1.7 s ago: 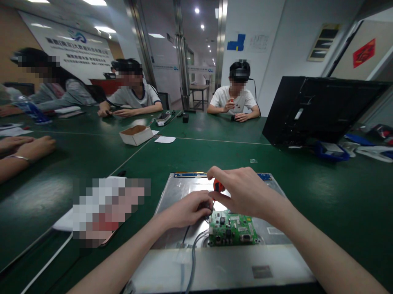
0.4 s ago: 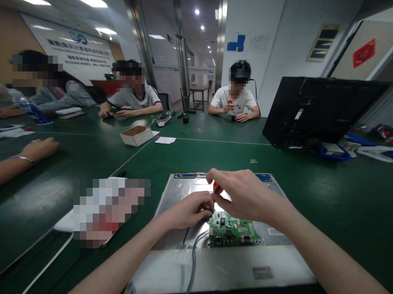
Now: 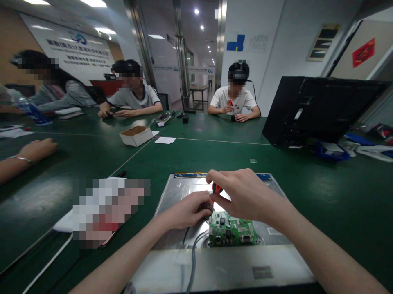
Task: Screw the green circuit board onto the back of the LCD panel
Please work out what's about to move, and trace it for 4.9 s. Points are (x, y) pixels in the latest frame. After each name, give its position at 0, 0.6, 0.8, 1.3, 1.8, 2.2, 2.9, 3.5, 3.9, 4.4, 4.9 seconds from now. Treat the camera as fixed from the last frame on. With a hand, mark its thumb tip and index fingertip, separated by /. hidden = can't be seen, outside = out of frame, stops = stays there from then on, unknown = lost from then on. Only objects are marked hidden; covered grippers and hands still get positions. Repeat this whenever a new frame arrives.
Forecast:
right hand: (215, 193)/(212, 188) (211, 193)/(213, 185) (207, 196)/(217, 186) (215, 192)/(211, 184) (215, 193)/(212, 185) (215, 194)/(211, 186) (211, 192)/(212, 183) stops

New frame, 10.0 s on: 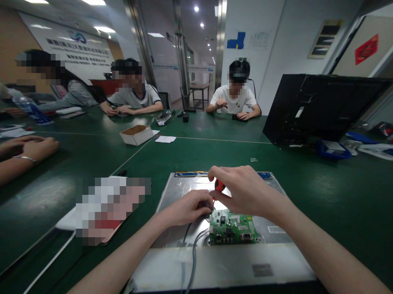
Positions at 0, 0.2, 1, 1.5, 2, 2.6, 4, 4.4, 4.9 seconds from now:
orange-handled screwdriver: (219, 188) (219, 187) (225, 181) (225, 181) (229, 188) (234, 212) (232, 215) stops
left hand: (210, 211)/(212, 212) (209, 211)/(212, 212) (206, 195)/(212, 194) (206, 198)/(209, 202) (205, 193)/(205, 197) (213, 225)/(212, 227) (217, 252)/(213, 246) (214, 253)/(214, 246) (209, 245)/(210, 246)
right hand: (215, 192)/(212, 185) (214, 192)/(212, 184) (219, 184)/(218, 176) (220, 185)/(218, 177) (221, 197)/(219, 185) (232, 219)/(228, 212) (227, 224)/(226, 217) stops

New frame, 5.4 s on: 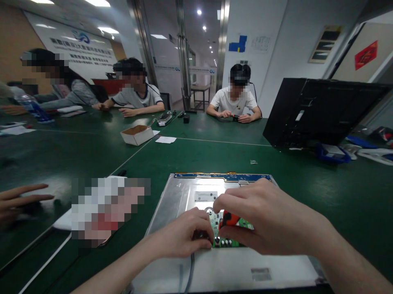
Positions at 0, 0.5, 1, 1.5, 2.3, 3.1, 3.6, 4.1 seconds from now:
orange-handled screwdriver: (228, 220) (225, 223) (219, 230) stops
right hand: (225, 230)/(226, 225) (223, 232)/(225, 227) (217, 238)/(217, 232) (215, 241)/(217, 234) (216, 240)/(216, 234) (217, 237)/(215, 235) (225, 244)/(214, 237) (222, 241)/(218, 234)

